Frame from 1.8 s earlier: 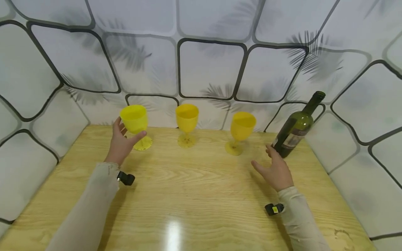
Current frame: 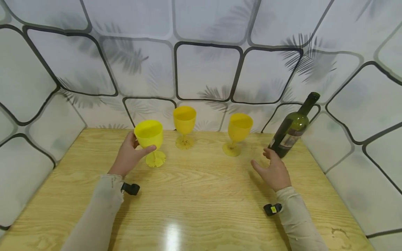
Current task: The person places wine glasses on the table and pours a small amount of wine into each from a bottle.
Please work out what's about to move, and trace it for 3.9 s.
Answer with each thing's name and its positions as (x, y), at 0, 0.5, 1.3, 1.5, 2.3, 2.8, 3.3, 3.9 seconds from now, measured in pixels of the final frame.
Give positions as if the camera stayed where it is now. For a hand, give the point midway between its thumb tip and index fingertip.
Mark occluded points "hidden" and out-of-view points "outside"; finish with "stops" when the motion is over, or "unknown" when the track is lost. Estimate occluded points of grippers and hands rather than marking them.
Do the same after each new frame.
yellow plastic wine glass: (151, 142) (154, 144) (161, 149) (162, 149) (167, 154) (168, 154) (172, 159) (172, 160)
left hand: (150, 136) (152, 139) (161, 144) (162, 146) (167, 150) (171, 144) (178, 154) (178, 154)
right hand: (258, 154) (257, 154) (264, 142) (273, 139) (302, 131) (296, 126) (293, 126) (290, 126)

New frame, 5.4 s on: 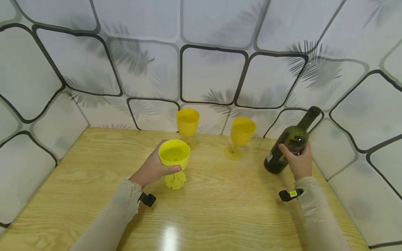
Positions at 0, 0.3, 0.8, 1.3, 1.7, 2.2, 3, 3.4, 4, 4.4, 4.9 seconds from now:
dark green wine bottle: (290, 143) (288, 146) (282, 151) (280, 152) (278, 154) (277, 155) (273, 157) (268, 158) (262, 158) (257, 158) (252, 158)
right hand: (287, 140) (284, 142) (277, 145) (275, 148) (273, 151) (273, 152) (267, 154) (261, 157) (256, 155) (252, 157) (248, 158)

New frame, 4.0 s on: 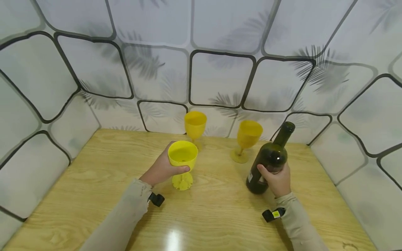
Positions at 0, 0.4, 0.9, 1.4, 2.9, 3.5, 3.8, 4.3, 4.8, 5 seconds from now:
dark green wine bottle: (269, 160) (263, 160) (259, 160) (257, 159) (244, 152) (241, 150) (240, 150) (237, 149) stops
right hand: (262, 158) (259, 159) (255, 160) (253, 159) (240, 154) (237, 152) (236, 152) (233, 152) stops

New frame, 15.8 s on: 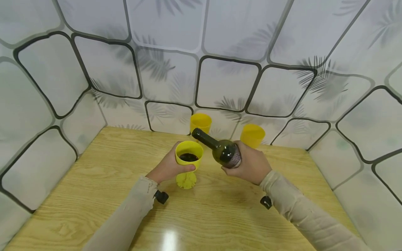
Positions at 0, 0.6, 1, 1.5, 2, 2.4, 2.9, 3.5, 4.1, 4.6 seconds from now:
yellow plastic wine glass: (188, 163) (188, 163) (188, 163) (188, 163) (188, 162) (186, 160) (173, 146) (169, 133) stops
dark green wine bottle: (232, 156) (253, 152) (275, 152) (290, 156) (297, 158) stops
left hand: (194, 155) (194, 155) (194, 155) (194, 155) (193, 154) (190, 151) (177, 136) (171, 122) (168, 121) (165, 121)
right hand: (227, 158) (249, 152) (271, 150) (285, 151) (291, 153) stops

